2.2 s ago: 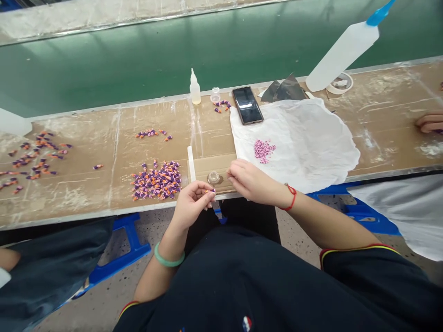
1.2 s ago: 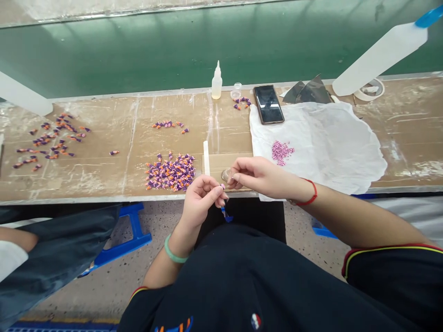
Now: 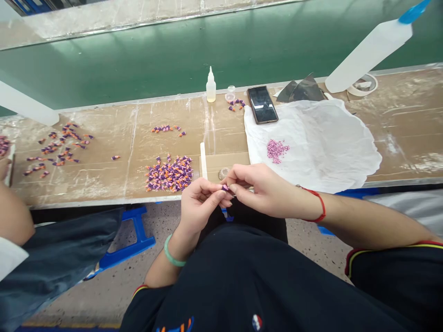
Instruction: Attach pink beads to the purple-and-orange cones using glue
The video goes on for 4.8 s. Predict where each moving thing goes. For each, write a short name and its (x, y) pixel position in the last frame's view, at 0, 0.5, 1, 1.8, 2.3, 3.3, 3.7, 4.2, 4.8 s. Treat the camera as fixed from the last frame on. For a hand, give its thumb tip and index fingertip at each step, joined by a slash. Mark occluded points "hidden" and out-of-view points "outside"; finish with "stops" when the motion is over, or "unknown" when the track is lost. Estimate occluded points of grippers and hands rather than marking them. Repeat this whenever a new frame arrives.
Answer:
purple-and-orange cone: (225, 187) (225, 187) (203, 177) hidden hidden hidden hidden hidden hidden
purple-and-orange cone: (183, 134) (183, 134) (183, 134) (183, 129) (212, 165) (228, 189) (229, 191) (250, 191) hidden
left hand: (227, 192)/(218, 192) (228, 191)/(217, 192) (204, 181)/(203, 180) (182, 132)/(182, 132) (214, 163)/(205, 167) (230, 184)/(225, 189) (232, 186)/(227, 191) (253, 184)/(250, 191) (285, 169)/(283, 176)
right hand: (231, 189)/(234, 195) (231, 187)/(232, 194) (263, 171)/(259, 174) (296, 162)/(290, 164) (285, 163)/(283, 164) (282, 163)/(280, 166) (278, 162)/(279, 166) (283, 164)/(284, 170) (294, 166)/(295, 173)

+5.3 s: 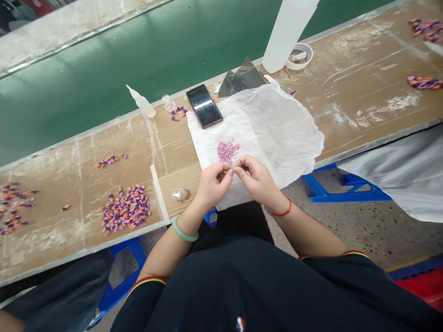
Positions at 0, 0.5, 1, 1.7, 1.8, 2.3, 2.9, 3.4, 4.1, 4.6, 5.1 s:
purple-and-orange cone: hidden hidden hidden hidden hidden (210, 215) (185, 216) (166, 217) (149, 225) (144, 232) (149, 237)
left hand: (232, 171)/(231, 178) (231, 168)/(231, 174) (237, 166)/(233, 172) (222, 187)/(218, 193) (223, 191)/(217, 197) (223, 202)/(214, 209) (210, 203)/(210, 214) (164, 211)/(168, 214) (152, 226)/(150, 225) (138, 239)/(146, 233) (147, 247)/(144, 243)
right hand: (234, 168)/(237, 173) (235, 163)/(231, 163) (235, 164)/(235, 168) (225, 187)/(227, 193) (225, 191)/(229, 197) (223, 201)/(223, 209) (216, 202)/(218, 207) (192, 205)/(196, 209) (178, 197)/(182, 196) (151, 228)/(158, 226) (157, 235)/(163, 238)

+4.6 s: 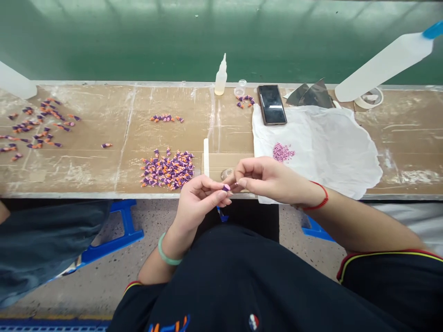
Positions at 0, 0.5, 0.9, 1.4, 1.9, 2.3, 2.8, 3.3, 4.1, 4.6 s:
purple-and-orange cone: (226, 188) (240, 193) (244, 197) (244, 196) (242, 190) (210, 173) hidden hidden hidden hidden
purple-and-orange cone: (179, 120) (179, 120) (179, 120) (179, 120) (179, 120) (179, 120) (181, 120) (201, 119) (260, 197) (279, 191)
left hand: (229, 191)/(220, 191) (244, 200)/(235, 196) (247, 203)/(240, 200) (249, 202)/(239, 200) (240, 194)/(240, 192) (207, 173)/(211, 177) (178, 121)/(181, 122) (200, 121)/(198, 121) (268, 194)/(255, 202) (293, 185)/(274, 195)
right hand: (235, 187)/(243, 187) (248, 194)/(251, 199) (251, 197)/(260, 204) (250, 197)/(264, 206) (262, 184)/(262, 189) (279, 166)/(274, 170) (290, 162)/(282, 167) (299, 168)/(295, 170) (285, 168)/(282, 172) (289, 183)/(289, 189)

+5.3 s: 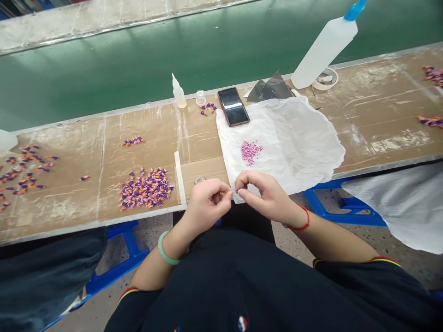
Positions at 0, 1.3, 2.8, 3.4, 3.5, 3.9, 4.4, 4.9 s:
purple-and-orange cone: hidden (189, 203) (183, 199) (184, 198) (185, 194) (165, 187) hidden hidden
left hand: (230, 194)/(227, 202) (200, 203)/(195, 204) (195, 201)/(191, 200) (194, 199)/(191, 198) (193, 197)/(191, 195) (171, 189)/(170, 187) (121, 149)/(124, 147) (123, 141)/(123, 141)
right hand: (240, 190)/(243, 195) (206, 179)/(207, 183) (199, 196)/(203, 200) (200, 193)/(203, 199) (204, 187)/(203, 190) (238, 164)/(239, 167) (242, 162)/(243, 166) (252, 160)/(252, 164)

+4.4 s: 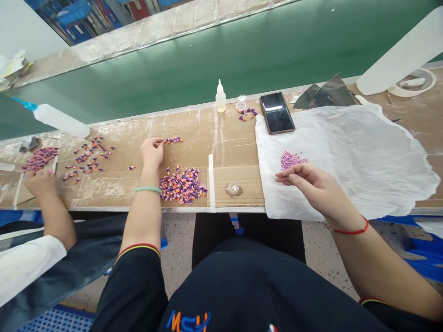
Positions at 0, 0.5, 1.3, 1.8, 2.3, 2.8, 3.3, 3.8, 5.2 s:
purple-and-orange cone: (165, 141) (166, 139) (259, 202) (262, 208) (270, 209) (278, 210) (286, 211) (235, 202) (225, 212)
left hand: (162, 146)/(164, 144) (166, 139)/(165, 139) (237, 206)/(229, 205) (241, 209)/(235, 212) (270, 205)/(269, 212) (271, 204)/(268, 210) (271, 205)/(266, 210) (235, 203)/(231, 203) (234, 211)/(227, 209)
right hand: (286, 174)/(284, 178) (298, 173)/(296, 177) (297, 179)/(294, 183) (294, 179)/(290, 183) (286, 190)/(287, 199) (279, 199)/(279, 209) (277, 202)/(282, 210) (253, 190)/(257, 197) (238, 204)/(242, 210)

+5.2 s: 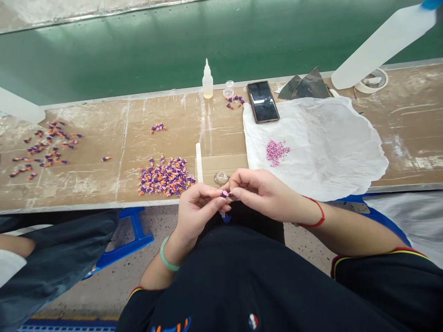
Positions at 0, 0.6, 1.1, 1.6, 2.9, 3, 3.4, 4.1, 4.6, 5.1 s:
purple-and-orange cone: (225, 195) (228, 196) (227, 192) (208, 182) hidden hidden hidden hidden hidden hidden
purple-and-orange cone: (163, 127) (163, 127) (163, 127) (163, 127) (196, 156) (219, 172) (235, 191) (244, 202) (264, 195) (265, 196)
left hand: (227, 198)/(218, 198) (230, 200)/(223, 199) (229, 197)/(222, 196) (208, 185)/(208, 185) (196, 154)/(188, 152) (220, 173)/(212, 171) (251, 199)/(240, 197) (251, 197)/(239, 204) (272, 192)/(270, 178) (272, 188)/(270, 185)
right hand: (229, 191)/(233, 197) (235, 195)/(235, 202) (233, 193)/(234, 201) (273, 164)/(269, 167) (283, 167)/(280, 169) (279, 167)/(277, 169) (277, 168)/(275, 170) (275, 168)/(273, 172) (276, 174)/(277, 180) (275, 179)/(272, 184)

